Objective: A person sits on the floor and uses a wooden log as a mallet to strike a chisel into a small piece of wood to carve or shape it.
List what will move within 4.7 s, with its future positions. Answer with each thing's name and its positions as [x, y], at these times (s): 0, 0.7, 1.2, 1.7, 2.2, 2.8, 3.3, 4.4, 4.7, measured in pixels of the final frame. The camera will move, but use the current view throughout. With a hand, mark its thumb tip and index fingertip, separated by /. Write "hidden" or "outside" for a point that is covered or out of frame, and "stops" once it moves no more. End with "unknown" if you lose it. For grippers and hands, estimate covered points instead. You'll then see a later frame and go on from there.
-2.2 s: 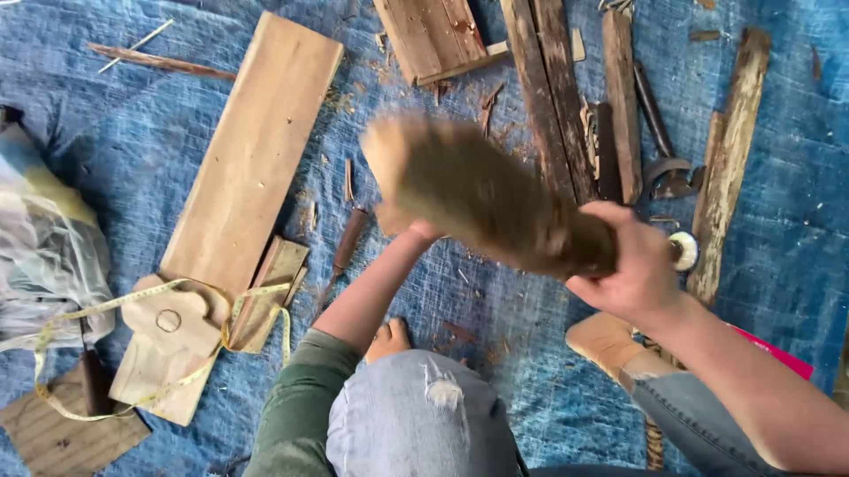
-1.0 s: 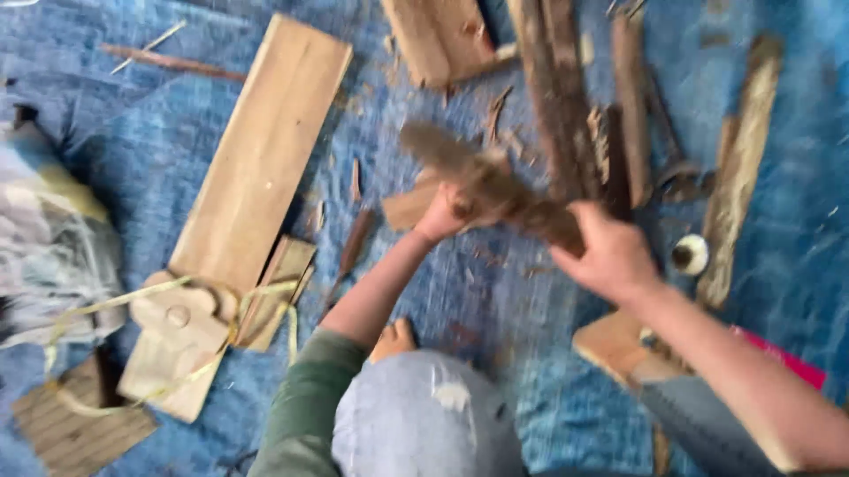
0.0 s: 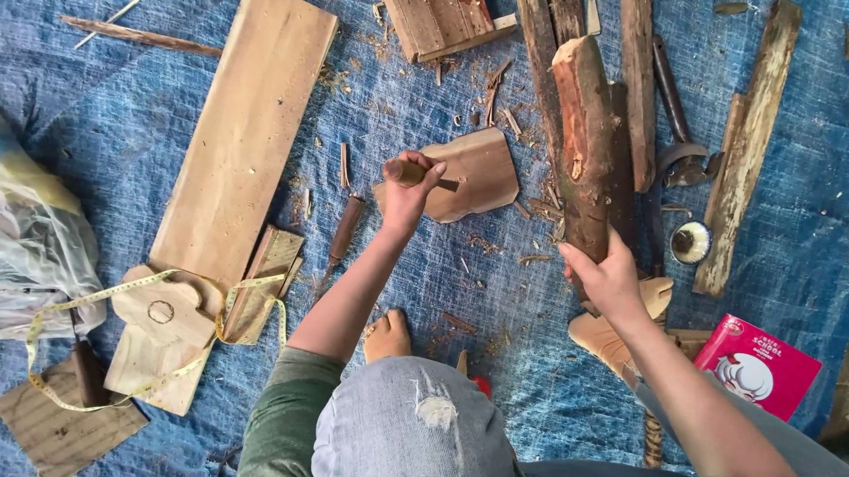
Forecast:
wooden log mallet: [586, 162] [571, 171] [546, 176] [478, 229] [527, 178] [526, 191] [522, 195] [503, 140] [490, 228]
chisel with yellowish wooden handle: [417, 175] [435, 166] [436, 190] [449, 191] [460, 192] [423, 184] [424, 189] [445, 204] hidden
left hand: [444, 166]/[428, 169] [475, 161]/[458, 161] [467, 190]/[454, 188] [442, 192]/[448, 192] [483, 203]/[476, 191] [459, 181]/[447, 182] [460, 186]/[444, 186] [470, 210]/[460, 204] [469, 205]/[467, 201]
right hand: [563, 244]/[574, 248] [549, 249]/[562, 250] [547, 257]/[564, 241] [551, 276]/[561, 228] [557, 258]/[584, 222] [529, 234]/[552, 225] [528, 235]/[549, 228] [540, 258]/[565, 211] [555, 283]/[565, 233]

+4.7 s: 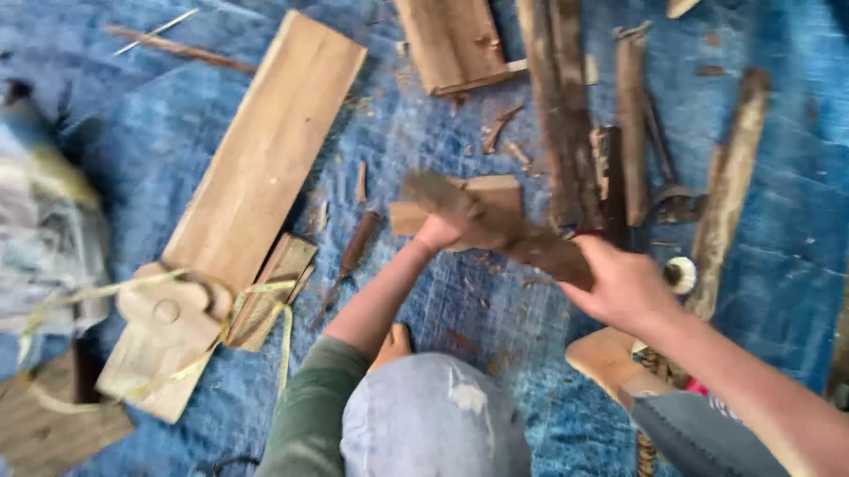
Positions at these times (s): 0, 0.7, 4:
wooden log mallet: [501, 231] [485, 237] [490, 327]
left hand: [473, 217]/[471, 214] [468, 212]/[460, 202] [413, 248]/[413, 238]
right hand: [559, 285]/[568, 240] [551, 294]/[565, 243] [747, 304]/[748, 295]

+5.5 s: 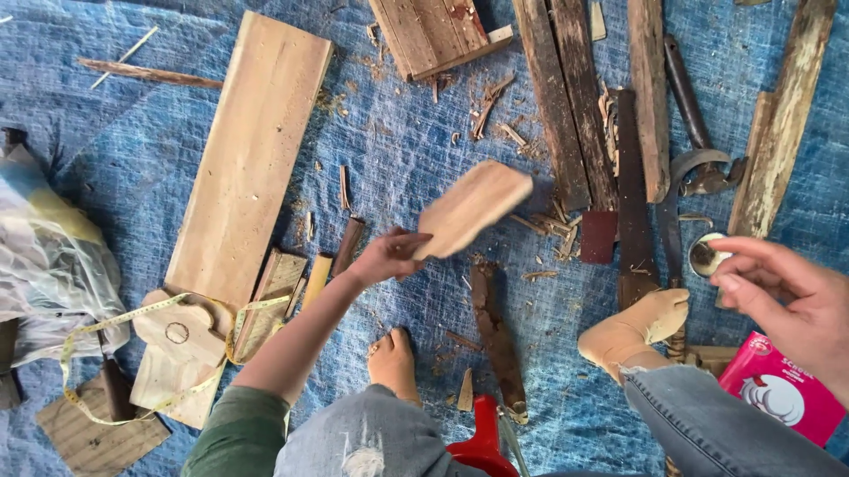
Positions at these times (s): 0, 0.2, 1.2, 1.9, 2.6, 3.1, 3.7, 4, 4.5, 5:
small paddle-shaped wood piece: [467, 212] [449, 203] [443, 221] [482, 192] [548, 173] [436, 214] [435, 211] [449, 211] [421, 216] [417, 211]
left hand: [421, 266]/[430, 240] [410, 253]/[430, 241] [411, 267]/[411, 258] [427, 260]/[423, 240] [455, 258]/[448, 239] [403, 264]/[392, 237] [402, 272]/[404, 243] [417, 278]/[406, 234] [384, 258]/[395, 255] [399, 267]/[394, 252]
right hand: [727, 282]/[713, 243] [717, 287]/[701, 247] [691, 289]/[670, 257] [573, 264]/[575, 223] [537, 231]/[549, 205] [497, 264]/[507, 249] [473, 289]/[496, 265] [488, 253]/[508, 247] [471, 242]/[473, 231] [428, 237]/[449, 218]

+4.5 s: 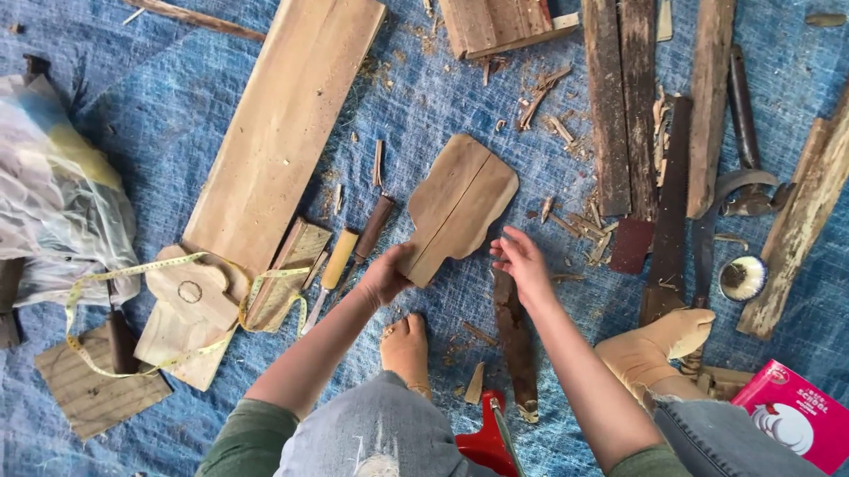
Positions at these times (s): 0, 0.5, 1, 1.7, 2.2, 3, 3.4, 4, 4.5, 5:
chisel with yellowish wooden handle: [333, 272] [333, 272] [333, 272] [331, 276] [305, 232] [460, 210] [466, 219] [469, 225] stops
small paddle-shaped wood piece: [458, 207] [457, 201] [468, 214] [477, 218] stops
left hand: [413, 245]/[422, 243] [427, 256]/[422, 240] [423, 260]/[432, 235] [357, 248]/[343, 220] [298, 200]/[255, 165] [467, 205]/[457, 175] [480, 221]/[473, 193] [484, 232]/[483, 205] stops
right hand: [503, 240]/[505, 228] [466, 230]/[486, 212] [541, 237]/[543, 233] [498, 270]/[517, 250] [494, 296]/[524, 270] [493, 298]/[519, 280] stops

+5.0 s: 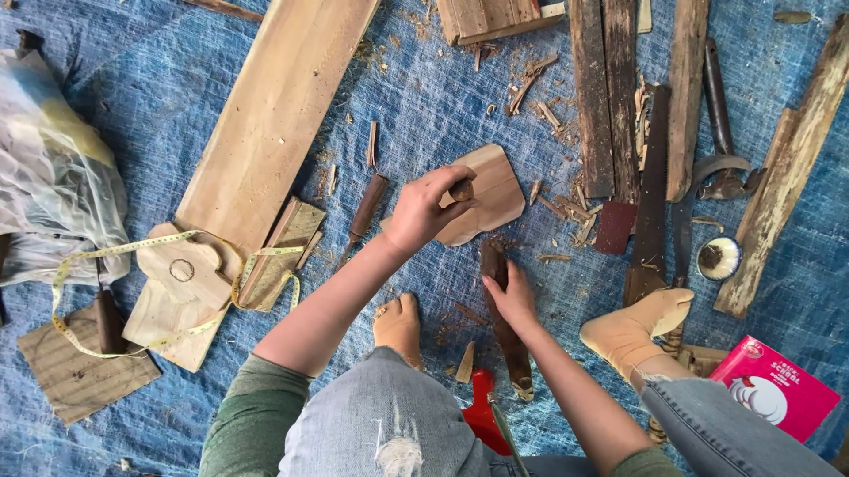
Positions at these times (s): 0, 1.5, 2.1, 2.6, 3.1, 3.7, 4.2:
wooden log mallet: [505, 322] [505, 322] [505, 322] [505, 322] [501, 319] [510, 302] [511, 301]
chisel with yellowish wooden handle: [460, 191] [466, 195] [479, 200] [469, 199] [480, 187] [442, 219] [441, 233]
left hand: [477, 198]/[475, 171] [483, 204]/[480, 177] [493, 215]/[491, 188] [476, 222]/[484, 193] [494, 208]/[481, 189] [462, 212]/[448, 196] [451, 225]/[453, 211]
right hand: [482, 275]/[506, 261] [482, 275]/[504, 260] [482, 276]/[503, 260] [482, 308]/[517, 281] [489, 342]/[527, 302] [493, 306]/[501, 302] [494, 308]/[498, 309]

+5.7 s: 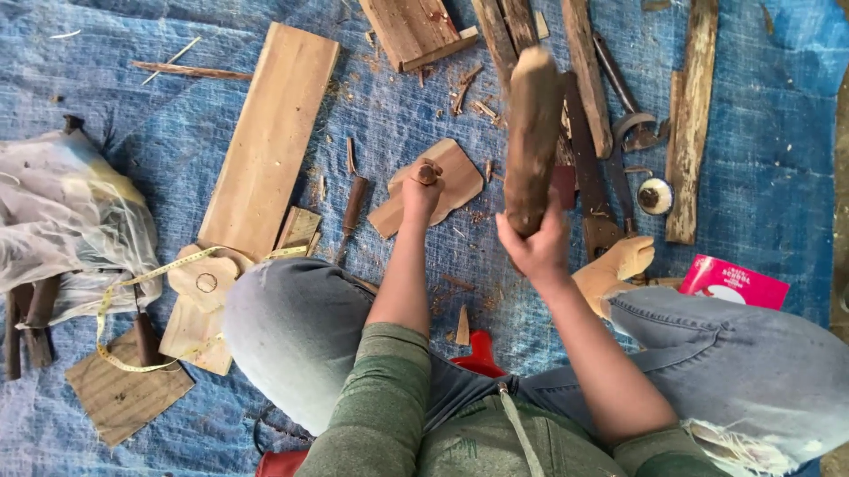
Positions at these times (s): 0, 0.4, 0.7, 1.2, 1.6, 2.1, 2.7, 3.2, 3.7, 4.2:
wooden log mallet: [531, 152] [471, 172] [449, 182] [520, 251] [513, 140] [460, 130] [470, 155] [477, 168] [538, 207] [522, 240]
chisel with yellowish wooden handle: [427, 174] [428, 172] [425, 178] [427, 173] [427, 175] [430, 175] [435, 173] [437, 176] [405, 167] [396, 192]
left hand: [439, 182]/[439, 172] [438, 181]/[439, 174] [434, 173]/[440, 178] [437, 182]/[438, 174] [439, 183]/[439, 175] [441, 175]/[442, 176] [449, 181]/[447, 177] [452, 180]/[445, 179] [425, 159]/[415, 160] [404, 175]/[397, 188]
right hand: [498, 214]/[524, 190] [480, 231]/[496, 199] [466, 233]/[486, 212] [505, 261]/[510, 261] [493, 220]/[531, 176] [481, 198]/[491, 172] [478, 207]/[496, 203] [467, 204]/[492, 191] [519, 234]/[525, 231] [506, 240]/[508, 246]

